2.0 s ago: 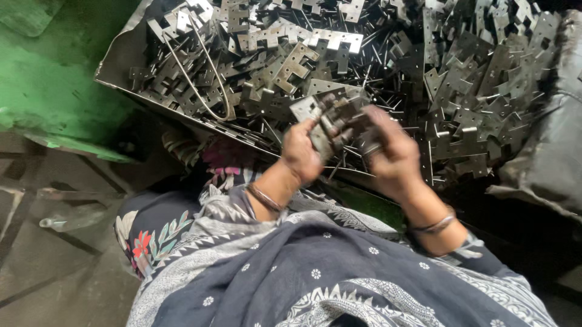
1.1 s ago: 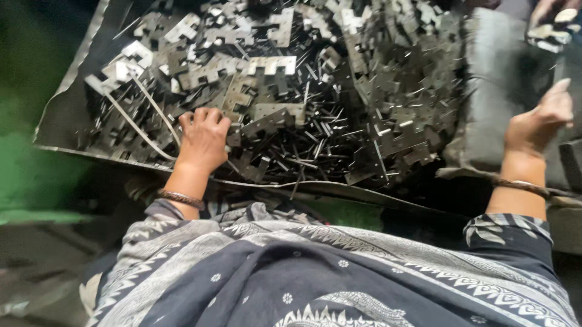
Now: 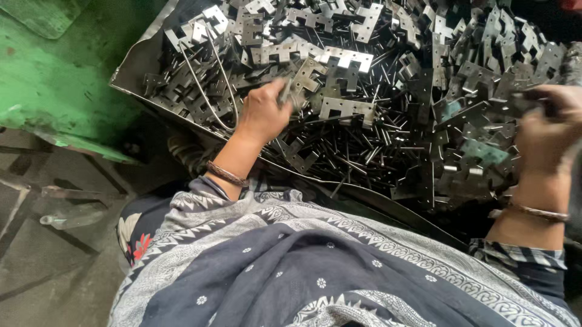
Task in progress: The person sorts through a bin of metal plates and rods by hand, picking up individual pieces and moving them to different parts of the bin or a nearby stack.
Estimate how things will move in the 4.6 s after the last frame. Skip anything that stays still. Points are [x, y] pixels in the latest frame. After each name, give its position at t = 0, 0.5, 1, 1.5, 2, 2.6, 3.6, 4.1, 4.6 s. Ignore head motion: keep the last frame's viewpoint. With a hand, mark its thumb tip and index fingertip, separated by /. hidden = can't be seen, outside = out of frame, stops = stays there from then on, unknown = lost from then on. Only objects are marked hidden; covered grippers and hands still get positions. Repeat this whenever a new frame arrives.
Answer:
notched metal hinge plate: [291, 89] [240, 100] [314, 157] [412, 141] [562, 141] hidden hidden hidden hidden
dark notched hinge plate: [532, 104] [521, 129] [445, 143] [412, 134] [562, 141] hidden hidden hidden hidden
notched metal hinge plate: hidden hidden hidden hidden [323, 119] [293, 95] [267, 83] [349, 166] [346, 152]
dark notched hinge plate: hidden hidden hidden hidden hidden [463, 126] [395, 143] [424, 150] [356, 156]
left hand: [288, 101]/[289, 90] [255, 92]/[257, 91] [325, 147]/[339, 130] [369, 177]/[366, 143] [306, 127]/[311, 118] [298, 84]/[293, 79] [255, 67]/[277, 71] [344, 160]/[346, 160] [342, 138]/[358, 133]
right hand: [534, 110]/[531, 95] [509, 134]/[510, 115] [451, 135]/[458, 106] [431, 160]/[424, 140] [544, 159]/[567, 141] [486, 124]/[490, 118] [403, 151]/[400, 129] [451, 148]/[435, 143] [362, 168]/[365, 136]

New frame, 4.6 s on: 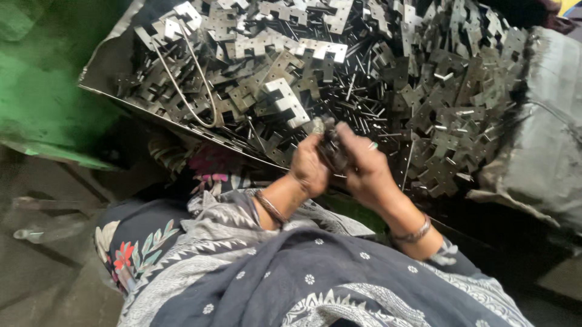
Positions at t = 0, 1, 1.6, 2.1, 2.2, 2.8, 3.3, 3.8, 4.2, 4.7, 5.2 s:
notched metal hinge plate: [326, 144] [556, 158] hidden hidden hidden hidden hidden hidden hidden hidden hidden
dark notched hinge plate: [336, 147] [556, 158] hidden hidden hidden hidden hidden hidden hidden hidden hidden
notched metal hinge plate: hidden [291, 88] [314, 126] [305, 135] [318, 143] outside hidden hidden hidden hidden hidden
dark notched hinge plate: hidden hidden [458, 128] [379, 124] [336, 146] outside hidden hidden hidden hidden hidden
notched metal hinge plate: hidden hidden hidden hidden hidden hidden hidden hidden [247, 98] [302, 173] [260, 121]
dark notched hinge plate: hidden hidden hidden hidden hidden hidden hidden hidden [445, 125] [455, 134] [423, 136]
left hand: [322, 129]/[338, 124] [275, 76]/[284, 68] [306, 124]/[310, 122] [304, 118]/[319, 111] [312, 124]/[325, 122] [289, 163]/[302, 152] [282, 163]/[292, 153] [272, 112]/[282, 105] [239, 102]/[247, 58] [311, 170]/[310, 168] [269, 103]/[273, 96]
right hand: [343, 159]/[345, 127] [427, 149]/[439, 129] [503, 123]/[503, 117] [390, 146]/[388, 120] [354, 162]/[351, 139] [580, 163]/outside [435, 157]/[421, 131] [460, 121]/[475, 110] [443, 143]/[456, 124] [469, 143]/[487, 138] [426, 139]/[428, 117]

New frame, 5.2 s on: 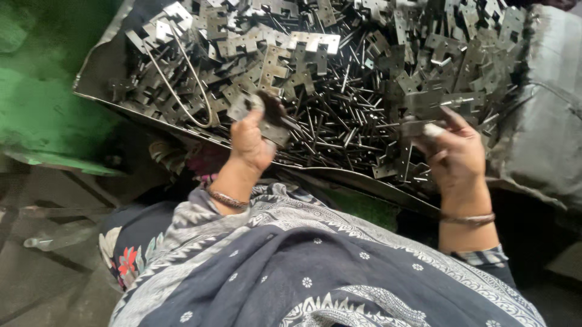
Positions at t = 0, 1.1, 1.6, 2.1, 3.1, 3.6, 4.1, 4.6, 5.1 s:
notched metal hinge plate: [257, 118] hidden [576, 152] hidden hidden hidden hidden hidden hidden
dark notched hinge plate: [427, 125] hidden [576, 152] hidden hidden hidden hidden hidden hidden
notched metal hinge plate: hidden hidden [270, 51] [314, 92] outside [578, 139] [578, 139] [578, 139] hidden
dark notched hinge plate: hidden hidden [458, 99] [452, 106] outside [580, 140] [580, 140] [580, 140] hidden
notched metal hinge plate: hidden hidden hidden hidden hidden hidden [277, 95] [282, 88] [309, 128]
dark notched hinge plate: hidden hidden hidden hidden hidden hidden [460, 99] [428, 111] [454, 110]
left hand: [264, 99]/[268, 92] [282, 92]/[275, 73] [293, 64]/[290, 44] [328, 97]/[326, 89] [253, 93]/[225, 87] [287, 115]/[272, 90] [279, 94]/[276, 79] [293, 82]/[287, 76] [320, 119]/[309, 115]
right hand: [431, 128]/[434, 104] [540, 138]/[572, 112] [444, 111]/[444, 86] [460, 119]/[458, 99] outside [437, 109]/[458, 76] [461, 111]/[457, 100] [447, 113]/[456, 91] [478, 100]/[489, 94]

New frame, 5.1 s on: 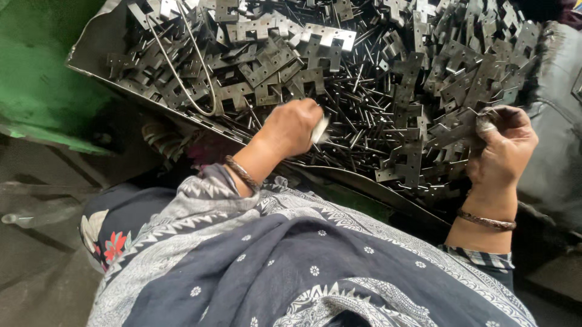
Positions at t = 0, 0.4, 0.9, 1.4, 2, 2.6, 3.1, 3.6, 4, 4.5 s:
notched metal hinge plate: [317, 129] [305, 115] [323, 129] [551, 142] [562, 156] [562, 156] [562, 156] [562, 156] hidden hidden
dark notched hinge plate: [462, 125] [455, 128] [338, 133] [551, 142] [563, 156] [563, 156] [563, 156] [563, 156] hidden hidden
notched metal hinge plate: hidden hidden hidden hidden [321, 84] [285, 116] [283, 122] [281, 121] [317, 139] outside
dark notched hinge plate: hidden hidden hidden hidden hidden [482, 99] [440, 104] [380, 120] [328, 145] outside
left hand: [326, 121]/[316, 116] [334, 129]/[335, 121] [321, 111]/[340, 106] [298, 121]/[310, 89] [319, 90]/[323, 79] [282, 122]/[277, 114] [272, 122]/[274, 122] [300, 110]/[307, 99] [314, 119]/[334, 119] [274, 109]/[254, 85]
right hand: [482, 118]/[494, 113] [471, 113]/[475, 108] [358, 141]/[367, 94] [554, 139]/[558, 122] [454, 147]/[454, 118] [506, 111]/[510, 107] [450, 124]/[464, 104] [386, 136]/[386, 112] [327, 157]/[321, 124] outside

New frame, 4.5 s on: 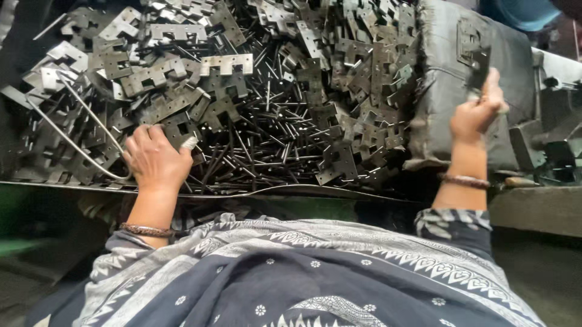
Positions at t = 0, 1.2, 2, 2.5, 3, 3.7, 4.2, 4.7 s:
notched metal hinge plate: [478, 73] [462, 105] hidden hidden hidden hidden hidden hidden
dark notched hinge plate: [478, 73] [462, 105] hidden hidden hidden hidden hidden hidden
notched metal hinge plate: hidden [242, 157] [225, 122] [276, 126] [349, 115] [447, 100] [447, 100] hidden
dark notched hinge plate: hidden [384, 105] [347, 104] [272, 125] [352, 114] [447, 100] [447, 100] hidden
notched metal hinge plate: hidden hidden hidden hidden hidden [103, 114] [249, 193] [205, 157]
dark notched hinge plate: hidden hidden hidden hidden hidden [361, 69] [359, 103] [289, 130]
left hand: [191, 143]/[159, 127] [237, 147]/[243, 146] [249, 115]/[255, 112] [285, 133]/[276, 116] [190, 150]/[179, 124] [145, 101]/[132, 92] [256, 179]/[256, 182] [235, 126]/[237, 115]
right hand: [475, 93]/[487, 71] [398, 103]/[399, 99] [358, 114]/[360, 86] [304, 139]/[294, 110] [463, 106]/[467, 87] [377, 63]/[380, 58] [390, 80]/[382, 75] [310, 131]/[306, 95]

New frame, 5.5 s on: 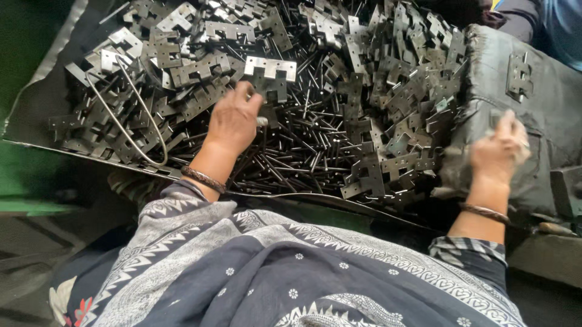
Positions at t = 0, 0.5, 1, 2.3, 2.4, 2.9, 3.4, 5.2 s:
notched metal hinge plate: hidden [245, 83] [248, 99] [460, 110] [529, 96] [507, 134] hidden hidden
dark notched hinge plate: hidden hidden [388, 104] [460, 110] [529, 96] [507, 134] hidden hidden
notched metal hinge plate: hidden hidden hidden hidden hidden [266, 85] [236, 86] [540, 95]
dark notched hinge plate: hidden hidden hidden hidden hidden hidden [385, 104] [540, 95]
left hand: [249, 110]/[253, 102] [222, 94]/[209, 66] [247, 103]/[245, 99] [259, 116]/[244, 104] [248, 114]/[244, 107] [256, 112]/[254, 107] [235, 75]/[245, 78] [197, 104]/[200, 89]
right hand: [492, 135]/[507, 114] [380, 108]/[393, 73] [405, 109]/[404, 97] [467, 124]/[460, 116] [521, 125]/[526, 110] [378, 128]/[385, 105] [379, 117]/[385, 88] [531, 118]/[544, 104]

